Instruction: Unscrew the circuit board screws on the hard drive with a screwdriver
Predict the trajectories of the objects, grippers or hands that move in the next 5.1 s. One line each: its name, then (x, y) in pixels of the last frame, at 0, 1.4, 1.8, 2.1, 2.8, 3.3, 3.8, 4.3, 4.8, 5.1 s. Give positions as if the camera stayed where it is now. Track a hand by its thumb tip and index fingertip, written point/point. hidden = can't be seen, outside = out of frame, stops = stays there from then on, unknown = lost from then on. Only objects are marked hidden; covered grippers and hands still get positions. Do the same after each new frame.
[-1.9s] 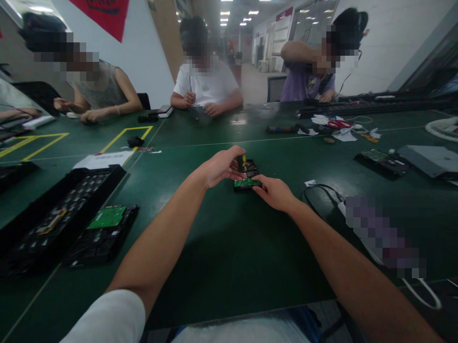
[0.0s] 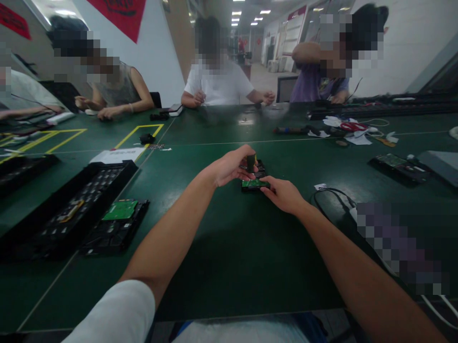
left hand: (255, 151)/(258, 164) (254, 149)/(259, 165) (256, 150)/(260, 163) (256, 152)/(260, 165) (252, 150)/(258, 164) (251, 150)/(255, 155) (251, 147)/(257, 152) (258, 151)/(258, 156) (255, 151)/(258, 155) (254, 149)/(256, 152)

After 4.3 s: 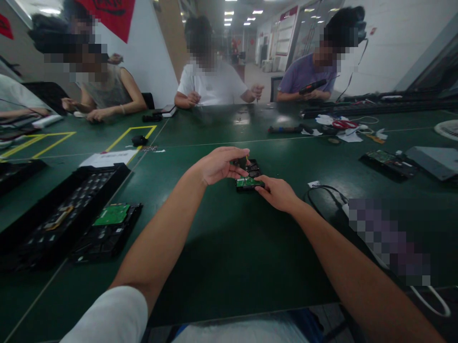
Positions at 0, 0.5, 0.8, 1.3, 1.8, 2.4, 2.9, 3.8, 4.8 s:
left hand: (249, 151)/(251, 156) (247, 151)/(250, 155) (246, 149)/(248, 152) (244, 148)/(249, 153) (244, 146)/(248, 152) (244, 149)/(248, 153) (241, 146)/(246, 150) (246, 148)/(251, 153) (247, 148)/(248, 150)

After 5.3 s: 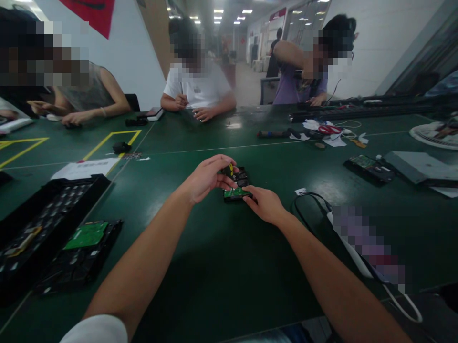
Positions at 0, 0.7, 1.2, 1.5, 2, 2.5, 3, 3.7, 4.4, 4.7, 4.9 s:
black and yellow screwdriver: (229, 171) (231, 167) (233, 169) (234, 171) (238, 176) (233, 172) (229, 171) (228, 168) stops
left hand: (232, 160)/(235, 164) (234, 158)/(237, 164) (236, 160)/(238, 165) (238, 161)/(240, 167) (243, 166)/(244, 170) (237, 162)/(239, 167) (234, 162)/(237, 161) (232, 159)/(234, 162) (227, 160)/(230, 157) (228, 159)/(233, 157) (231, 159)/(236, 156)

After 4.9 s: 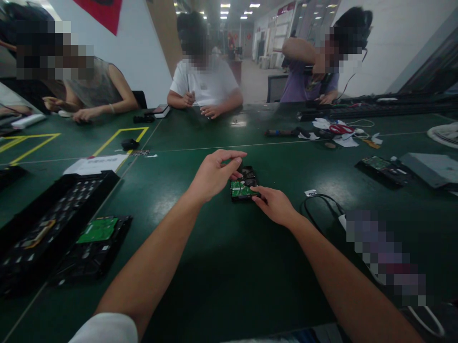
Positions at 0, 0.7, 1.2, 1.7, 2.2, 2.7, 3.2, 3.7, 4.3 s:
left hand: (242, 159)/(247, 155) (246, 163)/(248, 160) (246, 166)/(240, 157) (240, 163)/(244, 157) (250, 167)/(241, 160) (237, 162)/(242, 156) (245, 167)/(246, 159) (250, 169)/(241, 160) (246, 167)/(244, 159)

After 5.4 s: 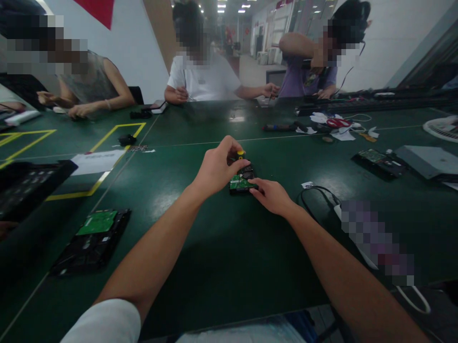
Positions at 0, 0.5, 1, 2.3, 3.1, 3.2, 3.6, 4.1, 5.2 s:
left hand: (247, 161)/(241, 152) (242, 159)/(246, 151) (240, 153)/(244, 149) (243, 158)/(241, 149) (245, 159)/(241, 150) (243, 157)/(243, 151) (243, 158)/(242, 149) (236, 155)/(244, 149) (242, 157)/(241, 149)

